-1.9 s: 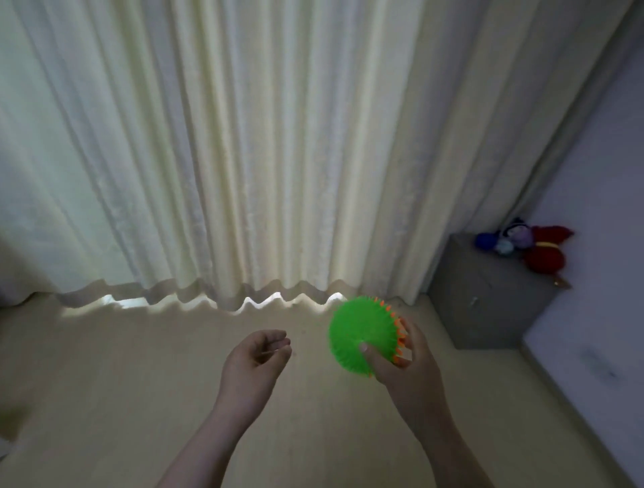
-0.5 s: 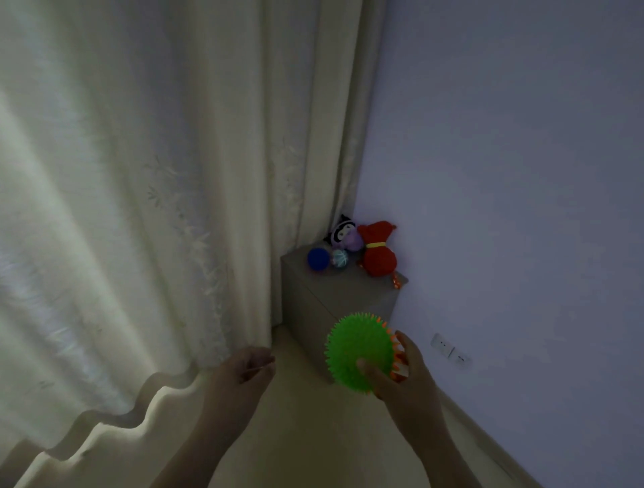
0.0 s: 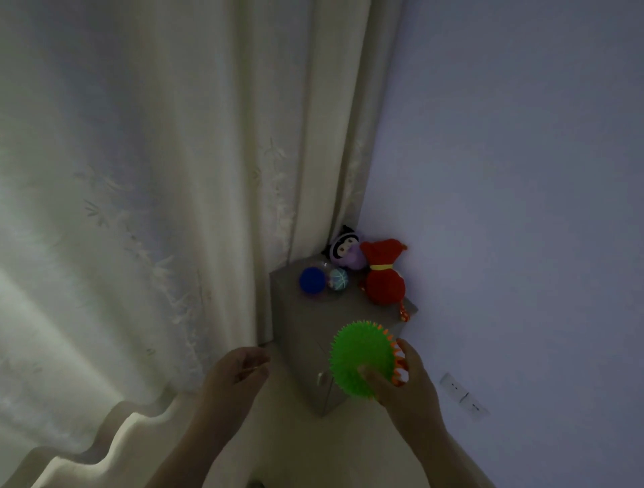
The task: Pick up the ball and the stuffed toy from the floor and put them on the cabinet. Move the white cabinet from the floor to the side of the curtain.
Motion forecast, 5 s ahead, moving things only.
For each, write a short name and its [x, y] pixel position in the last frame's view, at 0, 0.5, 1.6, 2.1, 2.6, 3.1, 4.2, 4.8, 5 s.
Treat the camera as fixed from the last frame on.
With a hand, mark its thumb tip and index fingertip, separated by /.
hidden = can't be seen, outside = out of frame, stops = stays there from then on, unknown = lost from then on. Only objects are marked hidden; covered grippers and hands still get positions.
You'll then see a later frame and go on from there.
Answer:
green and orange spiky ball: [366, 358] [329, 261] [326, 234] [322, 241] [320, 226] [311, 218] hidden hidden hidden
left hand: [266, 368]/[270, 358] [266, 260]/[268, 254] [282, 237]/[290, 227] [288, 242]/[291, 233] [282, 232]/[284, 224] [229, 258]/[226, 249] unknown
right hand: [358, 371]/[378, 341] [324, 268]/[345, 255] [322, 242]/[334, 237] [316, 252]/[329, 244] [313, 243]/[317, 237] [253, 242]/[252, 242] outside unknown

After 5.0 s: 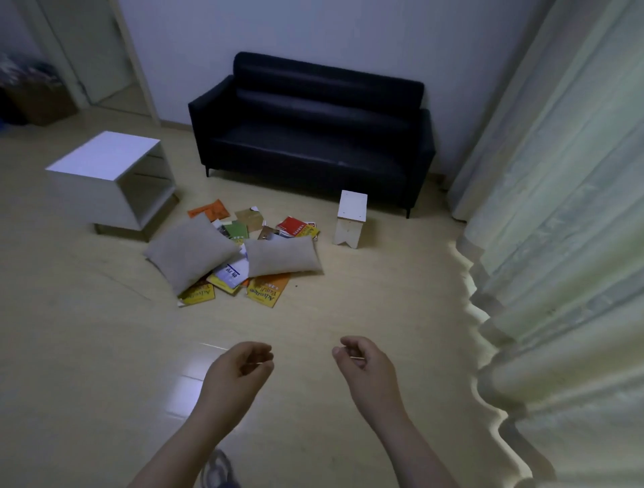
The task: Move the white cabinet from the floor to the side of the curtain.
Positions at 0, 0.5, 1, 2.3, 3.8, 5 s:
left hand: [270, 363]/[274, 349] [171, 252]/[173, 241] [122, 199]/[124, 189] [32, 117]/[35, 111] [39, 94]/[44, 97] [90, 143]/[83, 152]
right hand: [335, 348]/[339, 340] [227, 241]/[231, 239] [174, 190]/[176, 188] [79, 115]/[84, 117] [85, 103]/[87, 105] [126, 151]/[141, 161]

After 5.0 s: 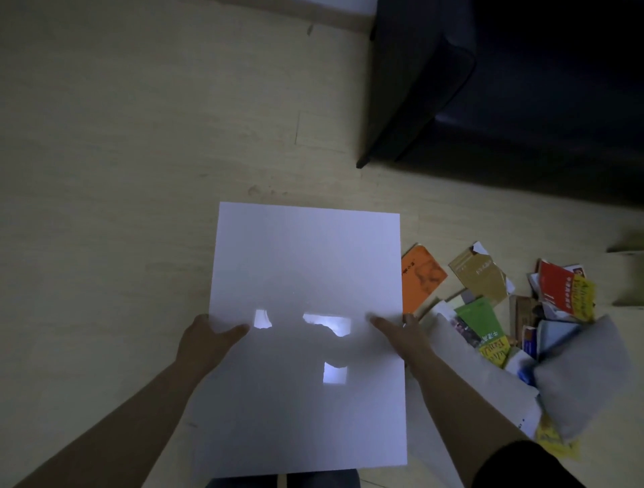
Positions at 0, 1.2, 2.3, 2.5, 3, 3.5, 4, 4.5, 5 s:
small white open-front cabinet: [306, 332] [315, 370] outside outside outside outside outside outside outside
left hand: [253, 320]/[220, 325] [210, 410]/[150, 411] unknown
right hand: [366, 316]/[391, 318] [436, 380]/[449, 405] unknown

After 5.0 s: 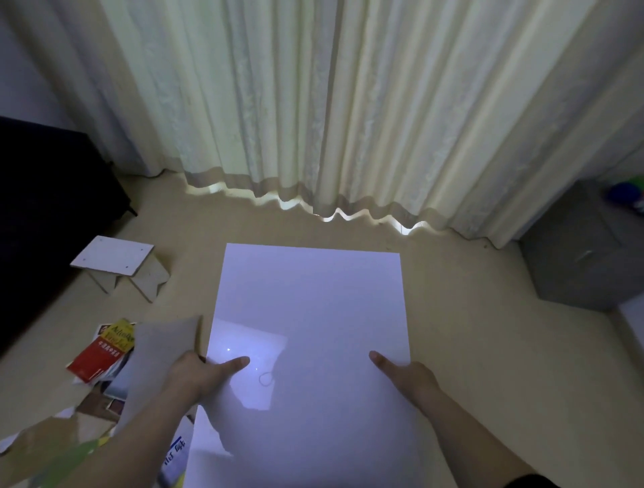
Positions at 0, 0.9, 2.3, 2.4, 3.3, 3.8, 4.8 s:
small white open-front cabinet: [309, 360] [286, 220] [223, 137] [219, 136] [200, 134] [203, 153] [208, 170]
left hand: [248, 355]/[211, 369] [241, 217]/[214, 234] [192, 138]/[175, 159] [186, 140]/[169, 158] [171, 122]/[156, 149] [178, 151]/[164, 170] [184, 172]/[170, 185]
right hand: [371, 350]/[395, 370] [323, 201]/[343, 223] [252, 116]/[268, 125] [245, 115]/[261, 126] [225, 124]/[240, 134] [222, 138]/[235, 144] [226, 157]/[237, 163]

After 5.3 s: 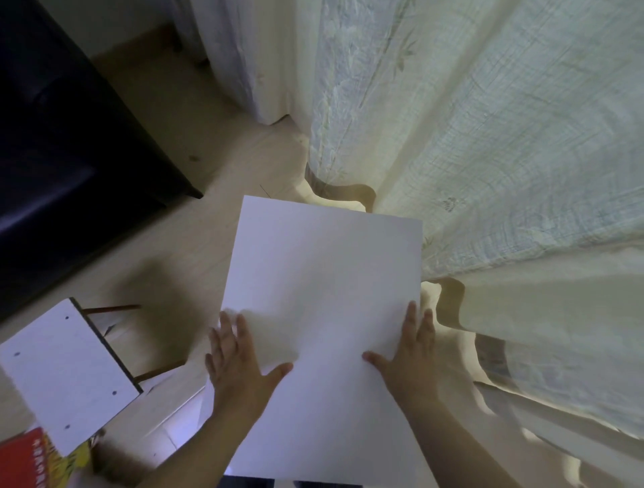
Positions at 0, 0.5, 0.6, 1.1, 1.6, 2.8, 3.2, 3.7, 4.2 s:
small white open-front cabinet: [321, 330] [319, 328] [320, 326] [311, 318] [280, 293] [272, 281] [272, 280] [267, 270] [269, 269]
left hand: [291, 357]/[234, 310] [308, 360]/[245, 311] [309, 358]/[248, 309] [297, 346]/[243, 289] [263, 313]/[233, 242] [245, 313]/[218, 288] [241, 307]/[219, 278] [230, 288]/[221, 252] [240, 296]/[218, 272]
right hand: [363, 350]/[418, 304] [336, 361]/[360, 287] [336, 359]/[359, 287] [324, 343]/[355, 284] [293, 313]/[337, 265] [271, 260]/[273, 217] [273, 256]/[280, 215] [273, 249]/[291, 212] [270, 238]/[270, 196]

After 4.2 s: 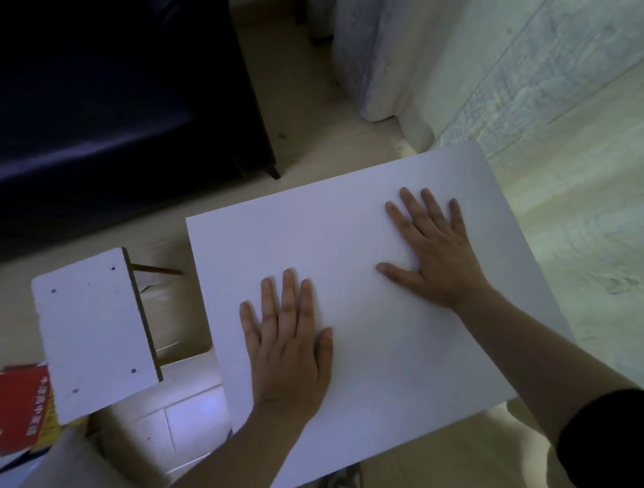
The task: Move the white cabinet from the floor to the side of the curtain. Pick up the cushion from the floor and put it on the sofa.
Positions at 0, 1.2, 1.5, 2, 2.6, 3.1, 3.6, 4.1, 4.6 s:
small white open-front cabinet: [367, 300] [384, 246] [389, 224] [401, 197] [415, 173] [419, 168] [414, 161] stops
left hand: [323, 324]/[301, 281] [345, 181]/[362, 148] [356, 150]/[377, 119] [377, 110]/[402, 84] [398, 81]/[425, 54] [404, 75]/[429, 50] [398, 86]/[391, 60] [359, 61]/[344, 64] unknown
right hand: [379, 260]/[390, 205] [430, 198]/[472, 181] [435, 173]/[480, 165] [450, 144]/[497, 139] [471, 114]/[517, 110] [476, 107]/[521, 104] [478, 99]/[520, 99] [497, 53]/[513, 84] unknown

